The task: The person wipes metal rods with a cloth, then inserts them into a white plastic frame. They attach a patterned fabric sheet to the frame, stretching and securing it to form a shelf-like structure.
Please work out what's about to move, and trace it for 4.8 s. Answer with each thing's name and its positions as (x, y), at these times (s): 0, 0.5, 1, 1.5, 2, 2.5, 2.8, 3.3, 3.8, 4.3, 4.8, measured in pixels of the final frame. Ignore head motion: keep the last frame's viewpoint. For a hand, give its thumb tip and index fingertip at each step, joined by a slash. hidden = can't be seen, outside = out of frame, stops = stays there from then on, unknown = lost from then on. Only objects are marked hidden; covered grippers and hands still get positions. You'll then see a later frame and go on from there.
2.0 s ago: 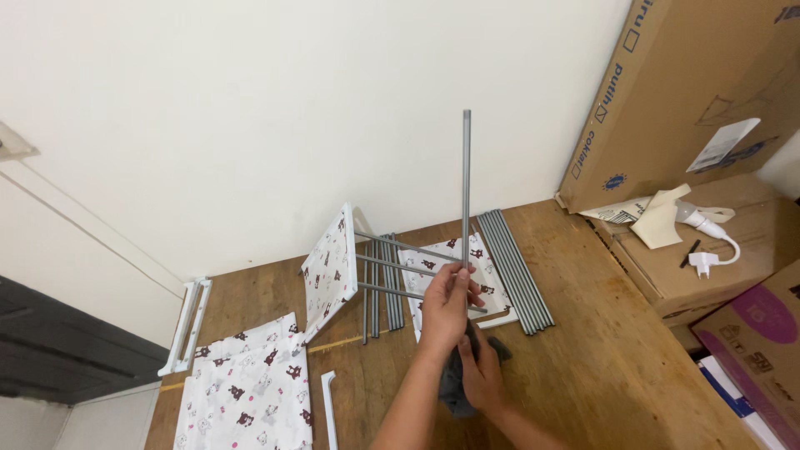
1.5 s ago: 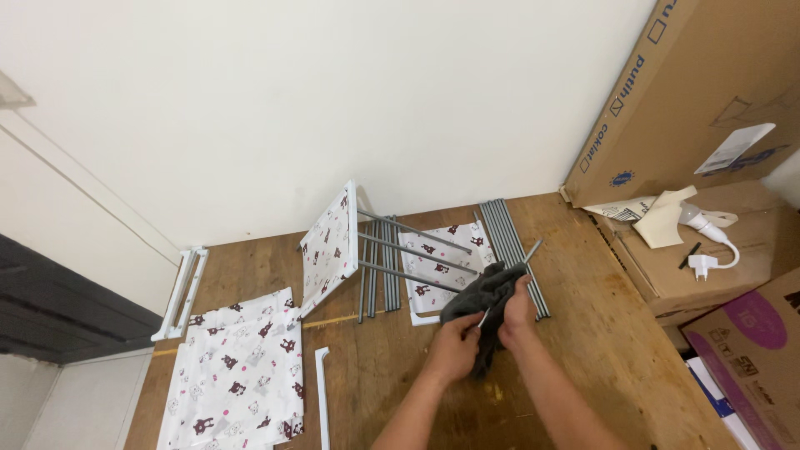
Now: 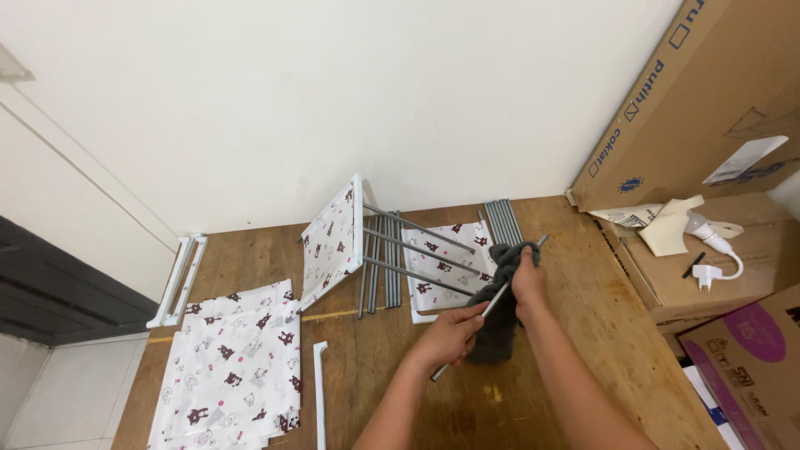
gray metal rod: (492, 304) (500, 306) (518, 292) (513, 296) (517, 297) (507, 274) (521, 280) (517, 265) (499, 246) (496, 215) (476, 224)
dark gray cloth: (499, 306) (494, 327) (534, 301) (530, 305) (523, 296) (477, 317) (485, 319) (475, 311) (482, 341) (481, 350) (449, 363)
left hand: (481, 318)/(492, 306) (494, 316)/(497, 312) (474, 319)/(482, 315) (470, 323)/(479, 324) (474, 326)/(484, 323) (478, 307)/(470, 324) (469, 322)/(473, 336) (466, 316)/(462, 322) (468, 282)/(468, 276) (483, 264)/(491, 272) (457, 261)/(455, 251)
right hand: (527, 247)/(508, 262) (516, 262)/(506, 277) (583, 236)/(550, 243) (573, 244)/(546, 249) (576, 254)/(552, 248) (499, 283)/(481, 293) (518, 276)/(499, 283) (492, 285)/(482, 291) (470, 306)/(461, 302) (458, 336)/(456, 331) (488, 274)/(465, 274)

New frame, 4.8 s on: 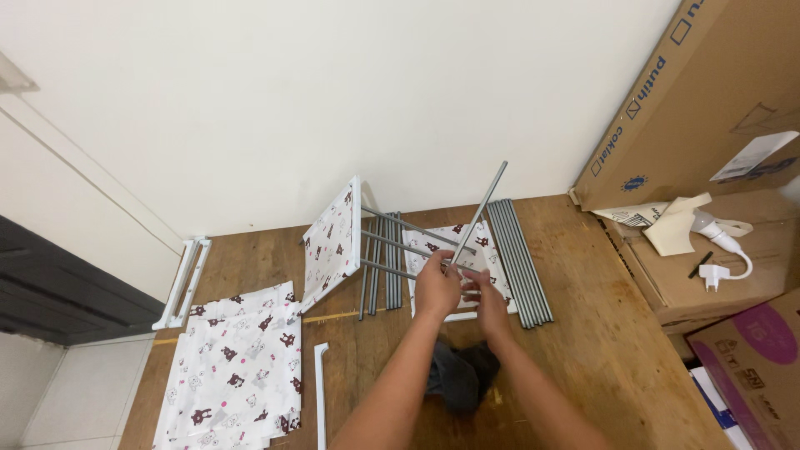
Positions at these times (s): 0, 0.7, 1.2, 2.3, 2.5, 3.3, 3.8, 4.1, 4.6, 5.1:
gray metal rod: (471, 228) (488, 251) (503, 263) (527, 239) (468, 199) (433, 183) (435, 185) (433, 187) (430, 190) (428, 195)
rack frame with rods and patterned panel: (350, 243) (350, 243) (345, 236) (344, 244) (343, 249) (332, 253) (333, 256) (334, 256) (333, 258) (338, 270)
left hand: (453, 265)/(451, 255) (389, 203)/(373, 188) (366, 211)/(345, 196) (303, 188)/(311, 187) (305, 195)/(308, 180) (307, 197)/(309, 182) (309, 198)/(313, 186) (311, 199)/(313, 187) (310, 202)/(312, 190) (320, 210)/(321, 198)
right hand: (485, 277)/(463, 278) (477, 252)/(474, 262) (490, 261)/(487, 269) (514, 228)/(499, 229) (448, 194)/(438, 198) (405, 175)/(397, 182) (406, 179)/(398, 182) (406, 180)/(398, 183) (400, 184)/(392, 187) (397, 188)/(390, 192)

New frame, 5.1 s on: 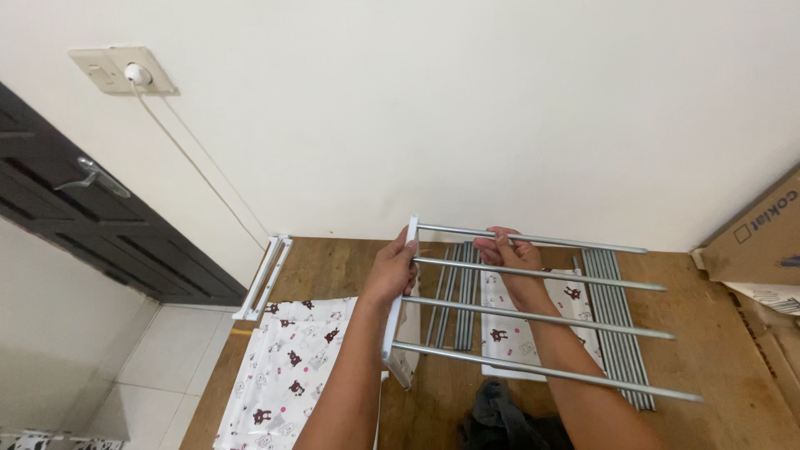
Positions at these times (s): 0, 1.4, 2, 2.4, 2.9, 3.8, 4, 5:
gray metal rod: (530, 239) (510, 251) stops
rack frame with rods and patterned panel: (419, 302) (431, 278) (445, 271) stops
left hand: (415, 241)/(416, 227) (459, 241)/(446, 241) (359, 372)/(356, 374) (276, 413)/(269, 410) (236, 416)/(205, 422) (242, 445)/(213, 441) (238, 448)/(207, 443) (94, 416)/(99, 426)
right hand: (500, 229)/(489, 230) (558, 382)/(559, 378) (438, 395)/(450, 397) (332, 426)/(338, 410) (310, 447)/(316, 388) (307, 448)/(288, 399) (307, 437)/(289, 398) (309, 430)/(304, 390)

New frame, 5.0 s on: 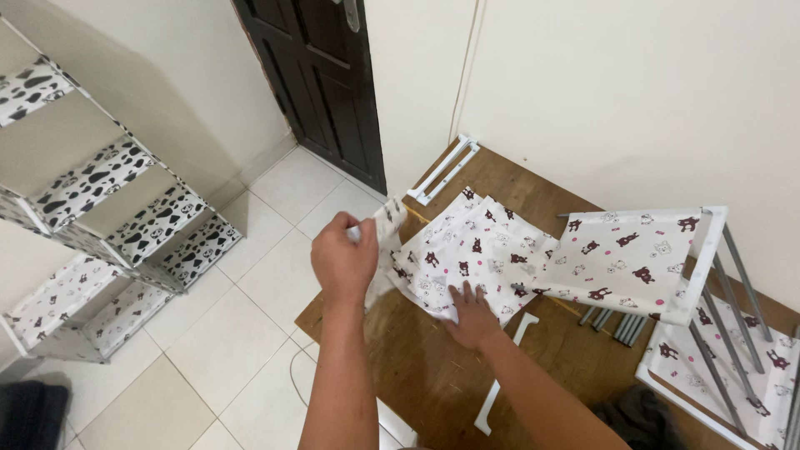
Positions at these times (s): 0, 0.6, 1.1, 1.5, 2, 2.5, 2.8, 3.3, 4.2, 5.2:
dark gray cloth: (638, 420) (638, 420) (638, 420) (638, 420) (638, 420) (620, 434) outside outside outside outside
bear-patterned fabric sheet: (384, 244) (708, 295) outside outside (786, 395) outside outside outside outside outside
left hand: (366, 219)/(359, 229) (761, 213)/(707, 234) outside (796, 419)/(774, 397) (718, 373)/(712, 358) (726, 362)/(730, 356) (736, 340)/(731, 335) outside (797, 392)/outside outside
right hand: (447, 321)/(453, 287) (691, 255)/(631, 231) outside outside outside outside outside outside outside outside

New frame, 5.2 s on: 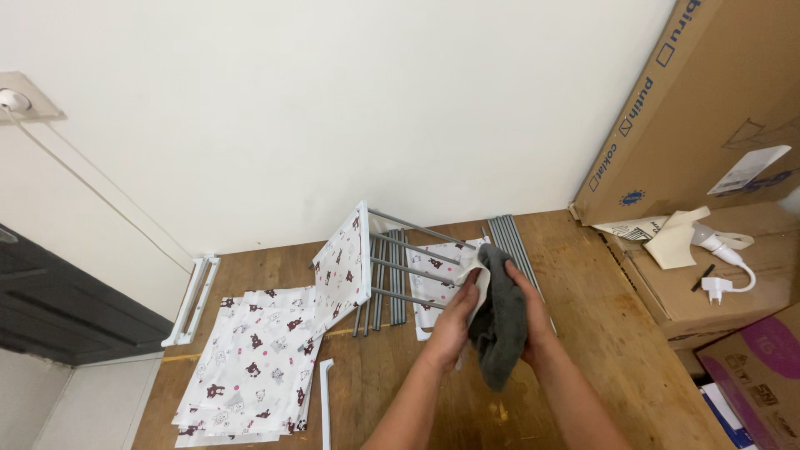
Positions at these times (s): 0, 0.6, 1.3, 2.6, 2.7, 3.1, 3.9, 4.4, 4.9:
dark gray cloth: (498, 316) (479, 334) (505, 329) (490, 306) (487, 310) (474, 316) (479, 324) (484, 315) (474, 317)
bear-patterned fabric sheet: (476, 286) (454, 269) (458, 292) (468, 298) (459, 288) (443, 272) (454, 339) (459, 334) (448, 325)
left hand: (469, 281)/(481, 266) (447, 270)/(477, 271) (424, 271)/(471, 274) (451, 285)/(473, 275) (424, 268)/(456, 268) (444, 279)/(468, 269) (441, 284)/(475, 278) (442, 279)/(474, 270) (434, 277)/(462, 268)
right hand: (510, 265)/(485, 276) (474, 291)/(469, 294) (493, 303)/(495, 295) (483, 285)/(486, 277) (475, 301)/(485, 283) (466, 302)/(475, 285) (474, 291)/(481, 288) (478, 268)/(487, 270) (465, 273)/(473, 275)

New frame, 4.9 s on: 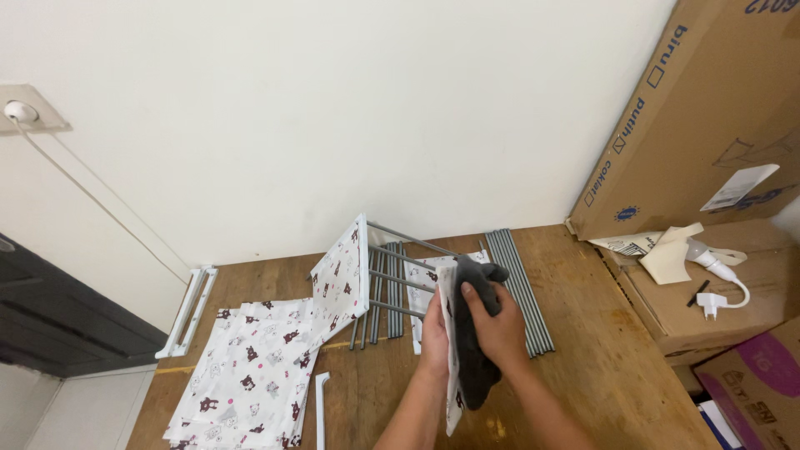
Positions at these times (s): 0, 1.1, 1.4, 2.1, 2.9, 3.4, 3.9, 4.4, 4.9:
dark gray cloth: (475, 330) (475, 337) (481, 331) (471, 356) (474, 351) (476, 357) (469, 356) (471, 343) (476, 339)
bear-patterned fabric sheet: (449, 337) (453, 321) (461, 318) (449, 281) (450, 324) (448, 306) (448, 276) (448, 308) (454, 314)
left hand: (435, 288)/(463, 280) (445, 283)/(479, 284) (452, 284)/(484, 285) (431, 280)/(468, 284) (439, 286)/(474, 289) (440, 283)/(471, 287) (432, 280)/(469, 284) (439, 282)/(472, 284) (442, 290)/(475, 293)
right hand: (467, 285)/(474, 288) (468, 293)/(466, 297) (475, 290)/(474, 295) (455, 311)/(458, 315) (461, 303)/(464, 309) (457, 312)/(460, 313) (453, 314)/(462, 317) (458, 301)/(466, 302) (463, 297)/(477, 301)

